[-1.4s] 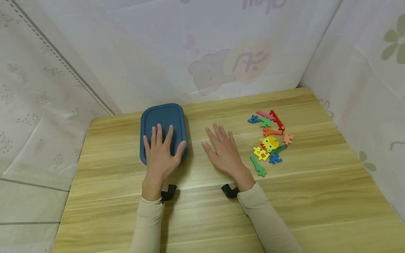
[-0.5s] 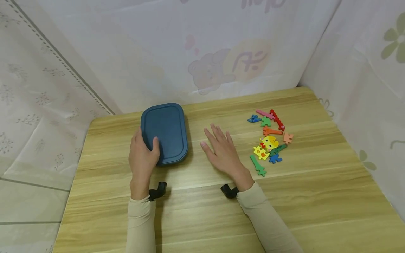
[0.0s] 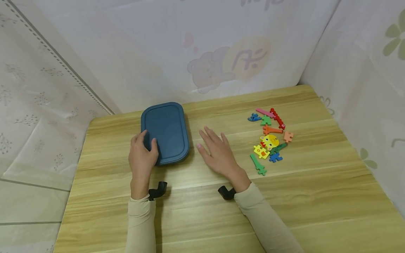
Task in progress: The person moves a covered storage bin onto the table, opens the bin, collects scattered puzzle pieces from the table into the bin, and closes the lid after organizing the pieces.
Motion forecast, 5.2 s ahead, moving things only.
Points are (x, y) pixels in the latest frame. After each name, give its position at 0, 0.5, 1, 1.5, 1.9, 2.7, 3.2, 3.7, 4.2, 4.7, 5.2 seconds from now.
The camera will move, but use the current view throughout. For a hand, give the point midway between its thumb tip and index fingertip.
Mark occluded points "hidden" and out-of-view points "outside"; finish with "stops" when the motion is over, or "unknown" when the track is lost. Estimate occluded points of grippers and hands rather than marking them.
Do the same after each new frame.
blue plastic bin lid: (165, 133) (171, 131) (171, 131) (171, 131) (171, 130) (172, 131) (172, 131) (172, 130) stops
blue plastic storage bin: (165, 136) (171, 134) stops
left hand: (156, 135) (166, 136) (173, 140) (182, 163) (181, 162) (181, 162) (181, 161) (183, 160) (183, 160) (182, 159) (179, 159)
right hand: (206, 138) (196, 146) (193, 151) (194, 152) (194, 153) (194, 155) (194, 154) (196, 154) (196, 154) (196, 154) (195, 143)

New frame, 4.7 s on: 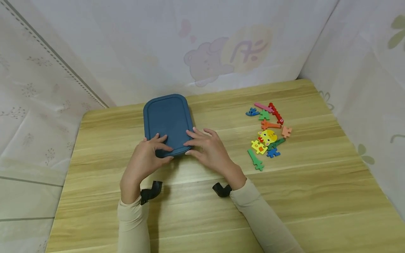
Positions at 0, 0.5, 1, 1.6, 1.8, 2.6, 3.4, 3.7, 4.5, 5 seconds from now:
blue plastic bin lid: (168, 126) (168, 123) (168, 124) (166, 123) (162, 121) (136, 123) (122, 132) (124, 136) (130, 136) (131, 136)
left hand: (179, 155) (175, 154) (178, 152) (173, 150) (168, 149) (142, 150) (115, 155) (116, 156) (126, 160) (128, 162)
right hand: (192, 149) (192, 139) (196, 137) (186, 140) (187, 137) (198, 136) stops

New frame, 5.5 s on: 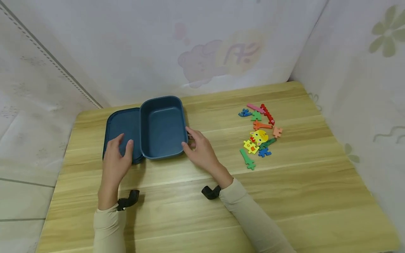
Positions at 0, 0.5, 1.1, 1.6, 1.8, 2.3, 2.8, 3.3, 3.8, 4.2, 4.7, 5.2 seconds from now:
left hand: (134, 138) (150, 135) stops
right hand: (191, 136) (190, 136) (191, 135) (193, 135) (193, 134) (198, 133) (212, 128) (228, 128) (245, 129) (252, 134) (255, 142) (254, 144)

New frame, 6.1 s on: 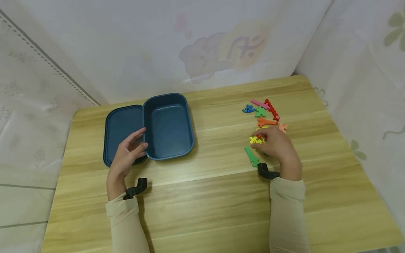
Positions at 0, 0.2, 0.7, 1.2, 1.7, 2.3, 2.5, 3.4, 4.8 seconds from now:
yellow puzzle piece with orange spots: (256, 140) (255, 141) (253, 139) (252, 138) (251, 136) (250, 132) (250, 132) (233, 127) (220, 126)
right hand: (259, 141) (259, 141) (254, 140) (254, 139) (255, 137) (254, 131) (254, 131) (238, 127) (224, 125)

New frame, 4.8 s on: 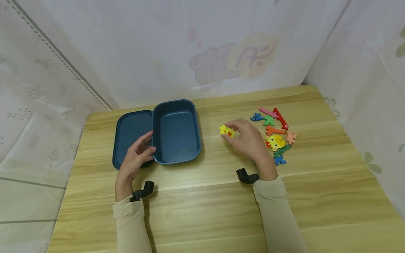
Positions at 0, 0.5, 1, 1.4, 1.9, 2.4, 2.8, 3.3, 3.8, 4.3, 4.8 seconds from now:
yellow puzzle piece with orange spots: (227, 131) (222, 131) (216, 131) (208, 132) (201, 134) (196, 134) (193, 134) (188, 135) (182, 142) (181, 143) (180, 152)
right hand: (231, 131) (225, 131) (219, 132) (212, 133) (204, 135) (200, 136) (198, 136) (194, 138) (186, 143) (186, 145) (189, 143)

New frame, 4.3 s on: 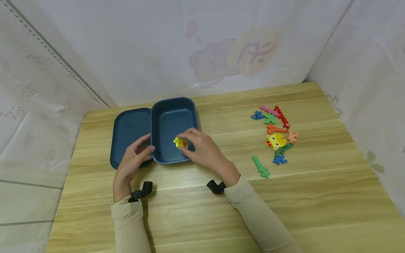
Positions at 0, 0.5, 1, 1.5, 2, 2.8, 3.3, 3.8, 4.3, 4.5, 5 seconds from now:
yellow puzzle piece with orange spots: (180, 143) (180, 151) stops
right hand: (185, 144) (189, 143) (200, 139) (216, 145) (231, 150) (249, 158) (256, 161) (259, 162) (262, 163) stops

